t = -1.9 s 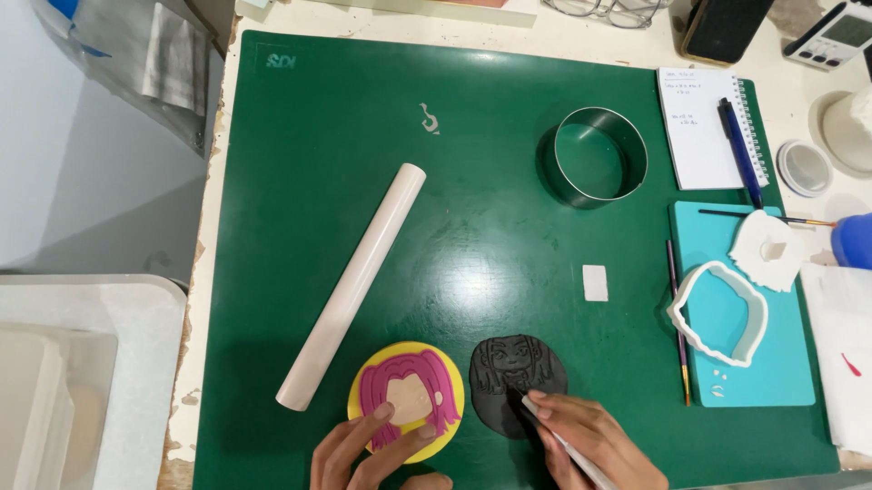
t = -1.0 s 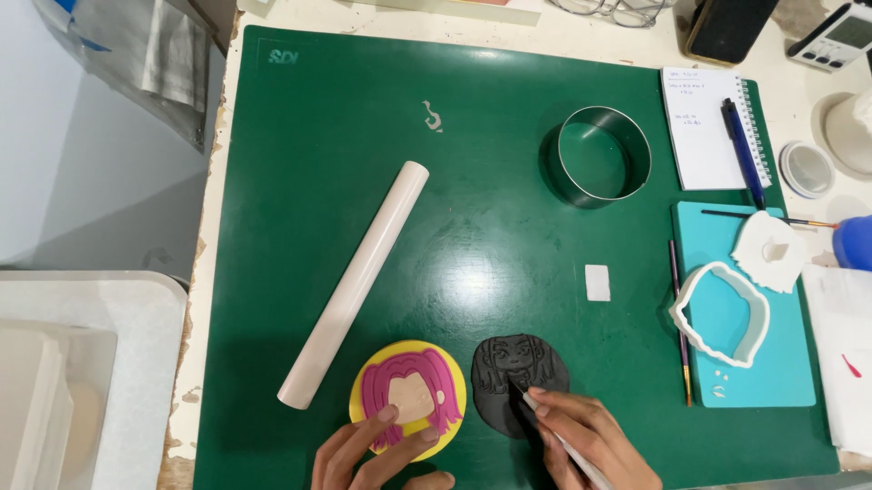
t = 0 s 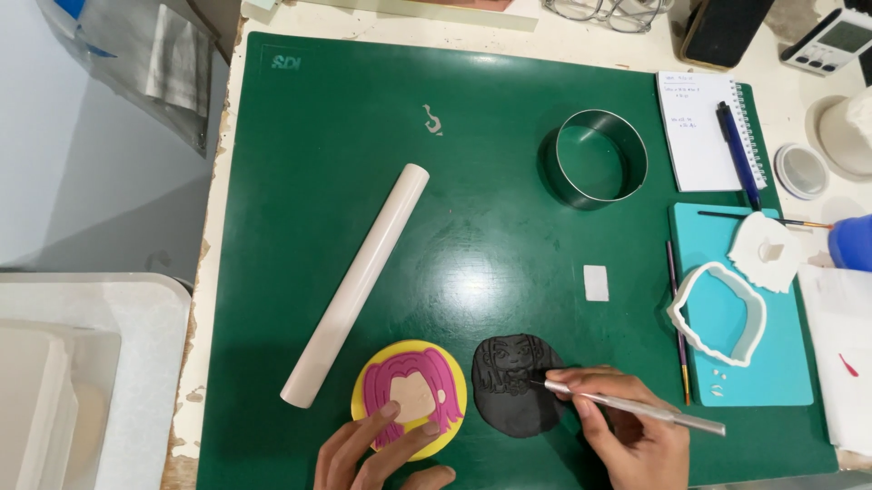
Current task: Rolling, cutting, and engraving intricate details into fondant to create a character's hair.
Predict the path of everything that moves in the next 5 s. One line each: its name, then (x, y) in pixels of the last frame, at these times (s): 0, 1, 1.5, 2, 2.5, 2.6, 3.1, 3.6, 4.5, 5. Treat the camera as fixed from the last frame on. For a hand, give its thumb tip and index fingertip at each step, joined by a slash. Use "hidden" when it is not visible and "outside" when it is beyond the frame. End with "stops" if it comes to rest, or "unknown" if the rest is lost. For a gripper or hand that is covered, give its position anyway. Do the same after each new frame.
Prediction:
silver craft knife: (624, 406) (615, 405) (618, 402) (624, 399) (619, 409) (618, 408) (616, 411) (610, 416) (604, 422) (604, 430)
left hand: (457, 464)/(449, 448) (450, 458)/(434, 433) (451, 460)/(430, 432) (449, 456)/(427, 428) (452, 457)/(448, 446) (449, 456)/(444, 443) (453, 453)/(448, 444) stops
right hand: (580, 396)/(569, 386) (570, 397)/(559, 387) (574, 393)/(563, 385) (578, 391)/(570, 382) (568, 392)/(569, 382) (567, 391)/(568, 381) (565, 392)/(566, 384) (559, 393)/(559, 383) (553, 401)/(554, 383) (558, 407)/(556, 389)

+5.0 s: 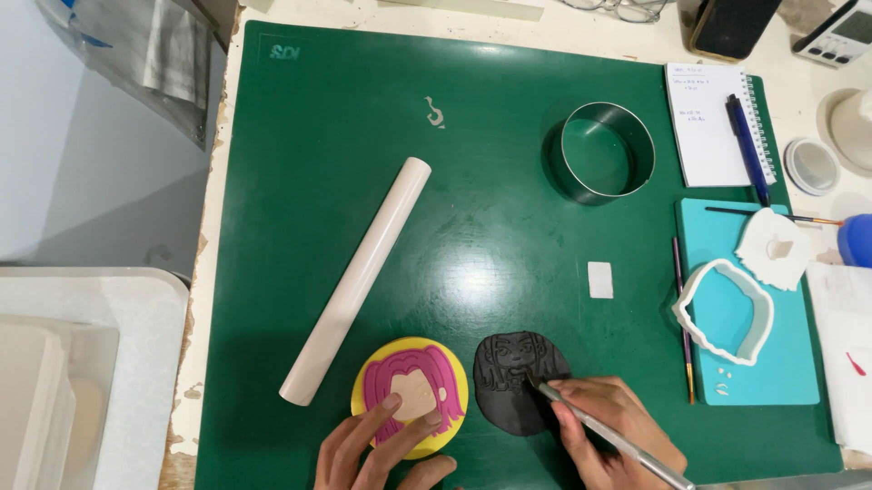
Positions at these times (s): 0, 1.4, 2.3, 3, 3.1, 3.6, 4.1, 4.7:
silver craft knife: (606, 433) (569, 441) (554, 434) (563, 473) (549, 489) (539, 488) outside (571, 475)
small black fondant cutout: hidden (519, 369) (518, 369) (503, 429) (500, 438) (508, 465) (513, 470) outside
left hand: (455, 450)/(451, 448) (460, 458)/(453, 443) (457, 457)/(455, 443) (471, 466)/(465, 429) (496, 470)/(479, 423) (510, 474)/(501, 468) (511, 460)/(498, 464) outside/(494, 480)
right hand: (560, 409)/(558, 390) (556, 413)/(544, 408) (538, 408)/(530, 371) (554, 454)/(529, 407) (536, 476)/(515, 424) outside/(512, 443) outside/(522, 465) (526, 486)/(509, 476)

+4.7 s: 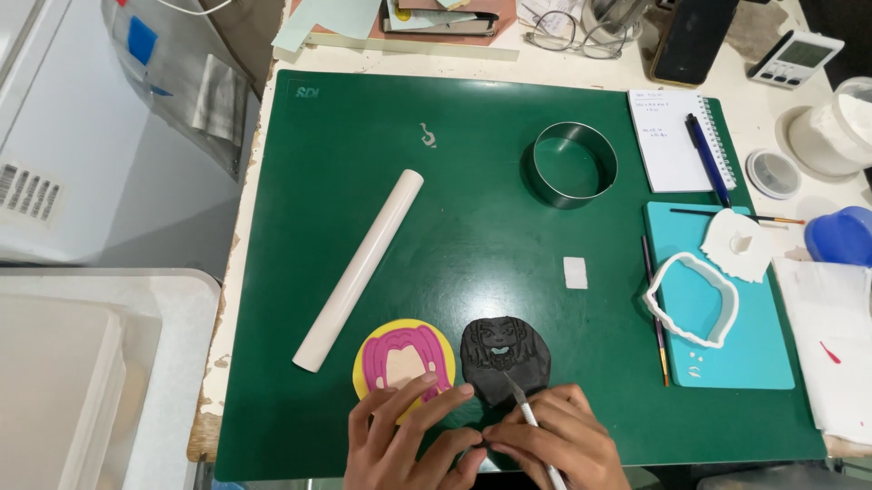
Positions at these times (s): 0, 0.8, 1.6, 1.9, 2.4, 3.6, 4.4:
silver craft knife: (535, 433) (487, 428) (456, 430) (467, 429) (463, 429) (509, 414) (756, 405)
yellow fondant disc with pink-haired face: (405, 369) (405, 372) (398, 371) (399, 373) (400, 370) (403, 371) (419, 380)
small black fondant cutout: (484, 444) (427, 408) (406, 392) (410, 391) (407, 392) (415, 391) (420, 402)
left hand: (487, 447)/(472, 443) (420, 441)/(398, 405) (403, 436)/(399, 395) (403, 432)/(399, 390) (401, 429)/(398, 394) (404, 429)/(403, 388) (419, 431)/(400, 385)
right hand: (496, 442)/(483, 436) (437, 413)/(436, 402) (430, 395)/(416, 377) (443, 398)/(423, 373) (443, 402)/(418, 369) (477, 391)/(463, 361) (715, 375)/(716, 361)

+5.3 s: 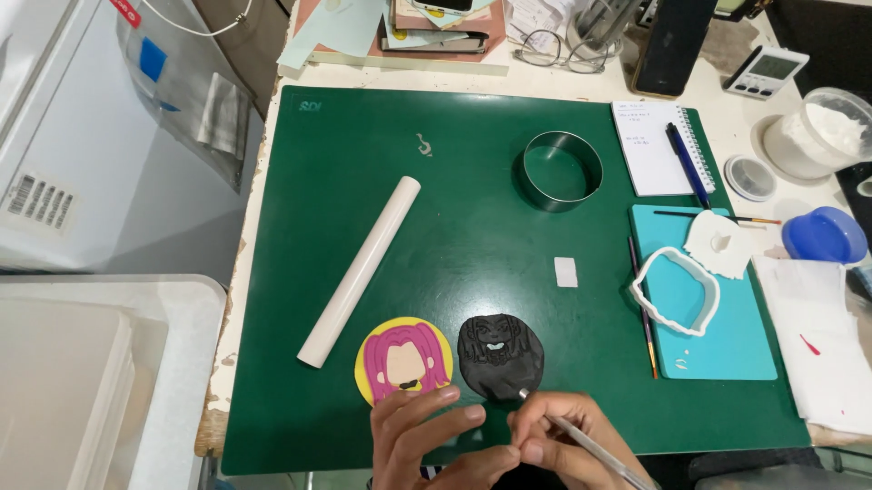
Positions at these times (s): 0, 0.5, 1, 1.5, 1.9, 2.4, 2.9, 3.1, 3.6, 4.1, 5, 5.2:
silver craft knife: (583, 440) (548, 436) (453, 406) (445, 402) (453, 408) (468, 405) (462, 410) (478, 407) (749, 379) (742, 375) (476, 392) (467, 392)
tiny pale fondant piece: (516, 451) (471, 433) (398, 384) hidden hidden hidden hidden hidden hidden hidden hidden hidden
left hand: (506, 445)/(514, 444) (468, 433)/(467, 415) (411, 415)/(386, 340) (403, 416)/(394, 363) (408, 436)/(389, 396) (402, 421)/(392, 391) (406, 422)/(390, 387) (398, 420)/(402, 394) (406, 423)/(402, 389) (417, 428)/(403, 380) (414, 426)/(402, 388) (411, 427)/(403, 390)
right hand: (521, 437)/(519, 440) (481, 432)/(479, 428) (407, 391)/(409, 383) (402, 393)/(404, 383) (423, 396)/(407, 373) (437, 398)/(426, 386) (429, 404)/(413, 383) (455, 392)/(428, 378) (706, 332)/(708, 327) (705, 353)/(703, 348) (438, 391)/(435, 378) (431, 386)/(430, 373)

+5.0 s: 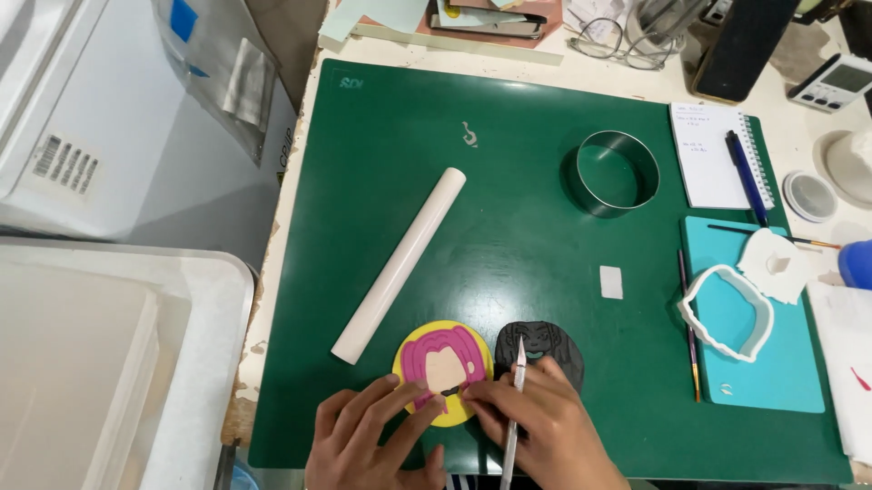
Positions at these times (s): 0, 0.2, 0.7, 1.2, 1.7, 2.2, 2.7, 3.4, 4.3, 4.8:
silver craft knife: (515, 414) (506, 414) (508, 421) (511, 424) (510, 426) (517, 425) (516, 425) (515, 425) (518, 423) (697, 428)
tiny white fondant sliver: hidden hidden (714, 388) (714, 388) (714, 388) (714, 388) (714, 388) (714, 388) (714, 388) (736, 391)
right hand: (473, 409)/(471, 395) (466, 402)/(466, 389) (479, 407)/(463, 380) (477, 410)/(466, 388) (480, 407)/(466, 388) (481, 410)/(470, 390) (481, 408)/(468, 389) (484, 410)/(463, 389) (490, 410)/(467, 390) (661, 390)/(653, 369)

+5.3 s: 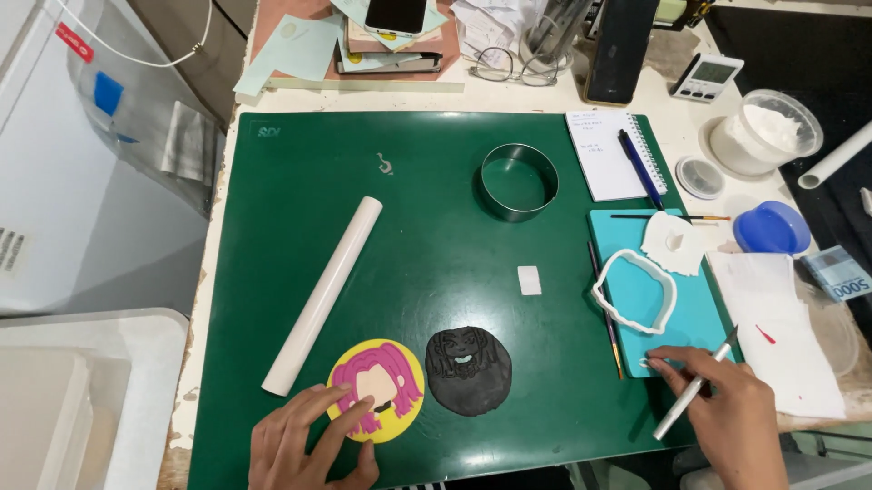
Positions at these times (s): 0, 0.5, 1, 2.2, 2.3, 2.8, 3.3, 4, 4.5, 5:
silver craft knife: (696, 384) (681, 381) (620, 438) (596, 442) (599, 444) (593, 441) (572, 434) hidden hidden (528, 308)
tiny white fondant sliver: (644, 358) (646, 361) (556, 448) (527, 470) (529, 471) (527, 472) (504, 487) hidden hidden hidden
left hand: (379, 440)/(359, 399) (379, 442)/(358, 402) (534, 450)/(526, 435) (512, 446)/(516, 461) (511, 446)/(516, 460) (507, 450)/(508, 461) (496, 463)/(493, 473) outside outside outside
right hand: (660, 370)/(652, 360) (652, 373)/(639, 362) (548, 431)/(544, 432) (526, 452)/(515, 441) (521, 452)/(516, 448) (520, 450)/(513, 460) (501, 458)/(495, 460) unknown

